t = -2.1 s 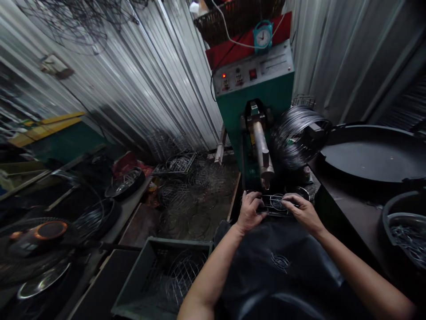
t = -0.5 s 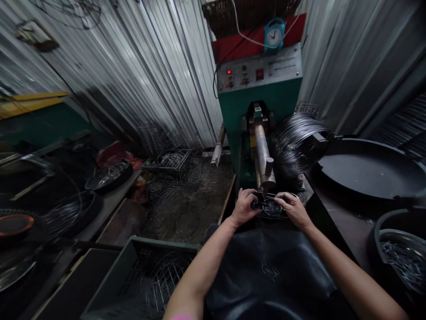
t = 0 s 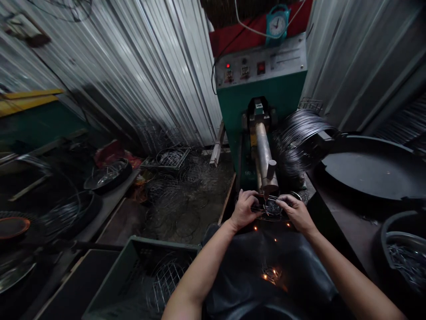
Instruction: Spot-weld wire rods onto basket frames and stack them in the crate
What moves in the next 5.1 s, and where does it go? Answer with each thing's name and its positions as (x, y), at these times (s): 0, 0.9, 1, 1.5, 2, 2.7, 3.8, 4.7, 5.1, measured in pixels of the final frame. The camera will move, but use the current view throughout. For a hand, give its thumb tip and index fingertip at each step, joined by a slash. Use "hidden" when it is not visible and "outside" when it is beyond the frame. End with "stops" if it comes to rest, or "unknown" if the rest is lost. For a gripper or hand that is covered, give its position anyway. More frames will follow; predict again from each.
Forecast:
round wire basket frame: (270, 206) (274, 214) (275, 216) (268, 216) (268, 213) (266, 209) (262, 211) (265, 222) (259, 220)
left hand: (262, 212)/(258, 206) (291, 238)/(275, 217) (292, 236)/(276, 216) (276, 227)/(266, 214) (275, 222)/(264, 208) (260, 204)/(253, 199) (245, 197)/(245, 202) (267, 223)/(257, 215) (268, 229)/(254, 216)
right hand: (276, 200)/(277, 203) (299, 218)/(296, 217) (297, 223)/(293, 221) (279, 220)/(277, 219) (281, 220)/(280, 213) (274, 206)/(271, 207) (275, 205)/(274, 209) (269, 212)/(269, 217) (271, 216)/(271, 218)

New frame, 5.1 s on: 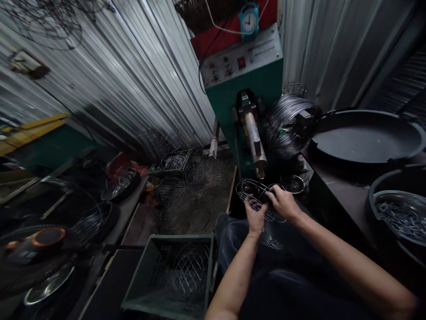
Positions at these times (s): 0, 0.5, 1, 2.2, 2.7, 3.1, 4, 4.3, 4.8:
round wire basket frame: (258, 197) (261, 198) (261, 195) (266, 189) (263, 187) (263, 187) (270, 192) (269, 192) (264, 187)
left hand: (267, 203)/(254, 195) (261, 198)/(248, 192) (259, 197)/(243, 192) (258, 189)/(254, 189) (251, 182)/(251, 186) (251, 183)/(251, 185) (284, 206)/(270, 193) (275, 199)/(262, 187) (265, 191)/(255, 181)
right hand: (267, 192)/(268, 194) (274, 199)/(275, 193) (278, 198)/(280, 204) (281, 196)/(281, 198) (267, 179)/(270, 185) (268, 180)/(273, 187) (291, 203)/(288, 200) (281, 195)/(278, 195) (271, 186)/(269, 185)

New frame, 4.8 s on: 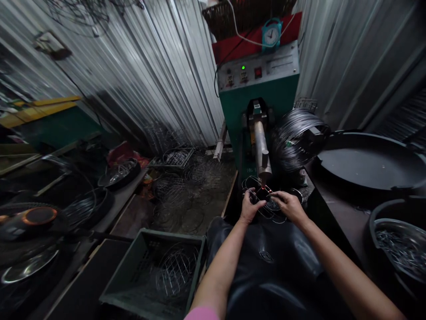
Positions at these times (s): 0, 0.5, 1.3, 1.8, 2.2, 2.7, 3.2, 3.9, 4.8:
round wire basket frame: (265, 198) (262, 202) (266, 201) (273, 204) (266, 203) (268, 205) (261, 203) (256, 200) (259, 204)
left hand: (266, 203)/(257, 190) (255, 195)/(249, 192) (265, 207)/(251, 197) (269, 204)/(261, 201) (260, 198)/(254, 196) (255, 195)/(256, 199) (255, 196)/(249, 197) stops
right hand: (273, 198)/(271, 196) (278, 202)/(277, 202) (290, 204)/(288, 201) (290, 212)/(286, 210) (276, 203)/(274, 205) (273, 198)/(274, 206) (277, 203)/(275, 203) (273, 204)/(270, 204) (275, 201)/(274, 203)

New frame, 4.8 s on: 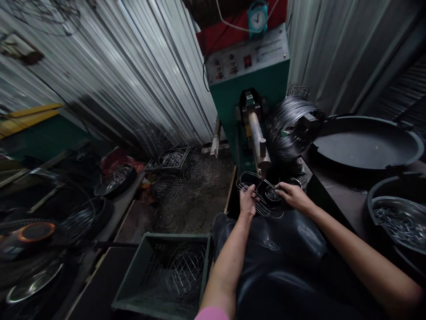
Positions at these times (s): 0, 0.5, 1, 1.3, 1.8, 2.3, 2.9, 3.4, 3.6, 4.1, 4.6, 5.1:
round wire basket frame: (260, 195) (263, 191) (264, 190) (265, 191) (266, 191) (266, 193) (266, 199) (267, 200) (265, 194) (265, 188) (267, 190) (267, 191)
left hand: (254, 184)/(249, 186) (256, 185)/(251, 185) (255, 184)/(252, 184) (255, 183)/(254, 184) (255, 183)/(255, 186) (248, 188)/(253, 192) (270, 205)/(267, 195) (265, 197)/(264, 194) (262, 189)/(261, 185) (260, 180)/(260, 176) (259, 188)/(256, 187) (265, 194)/(256, 188)
right hand: (275, 190)/(274, 192) (279, 191)/(272, 189) (277, 188)/(272, 186) (278, 189)/(272, 186) (289, 199)/(288, 185) (286, 193)/(282, 187) (277, 200)/(272, 197) (275, 197)/(270, 193) (273, 189)/(269, 185) (270, 181)/(267, 177) (278, 183)/(272, 179) (278, 186)/(273, 183)

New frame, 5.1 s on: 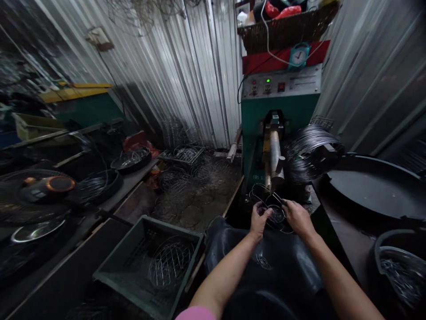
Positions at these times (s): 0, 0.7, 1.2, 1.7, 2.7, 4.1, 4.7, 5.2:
round wire basket frame: (272, 207) (251, 209) (258, 231) (241, 226) (211, 234) (214, 250) (212, 234) (206, 216)
left hand: (269, 209)/(261, 202) (237, 219)/(244, 223) (236, 244)/(232, 238) (225, 244)/(223, 239) (205, 263)/(208, 252) (207, 280)/(218, 276) (206, 261)/(214, 255) (198, 237)/(201, 236)
right hand: (283, 205)/(279, 201) (268, 218)/(267, 212) (285, 255)/(283, 250) (282, 255)/(278, 250) (288, 293)/(285, 284) (266, 288)/(265, 279) (269, 271)/(267, 271) (290, 263)/(290, 257)

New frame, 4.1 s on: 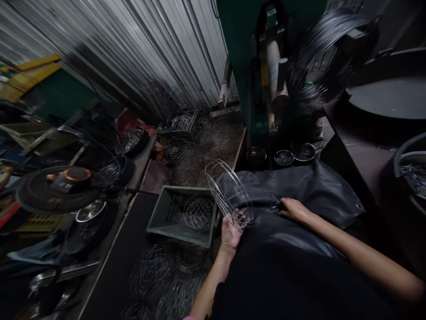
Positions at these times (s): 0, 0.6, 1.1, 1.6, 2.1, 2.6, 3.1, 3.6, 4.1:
round wire basket frame: (229, 194) (224, 183) (215, 169) (230, 167) (236, 169) (242, 173) (250, 174) (251, 177) (253, 186)
left hand: (228, 214)/(237, 211) (223, 202)/(230, 198) (213, 187)/(215, 186) (218, 181)/(219, 182) unknown
right hand: (281, 212)/(280, 207) (283, 201)/(281, 202) (303, 190)/(303, 186) (322, 163)/(323, 167) (339, 160)/(339, 160) (283, 216)/(285, 221) (288, 196)/(285, 199) (301, 200)/(300, 201) (324, 193)/(321, 197)

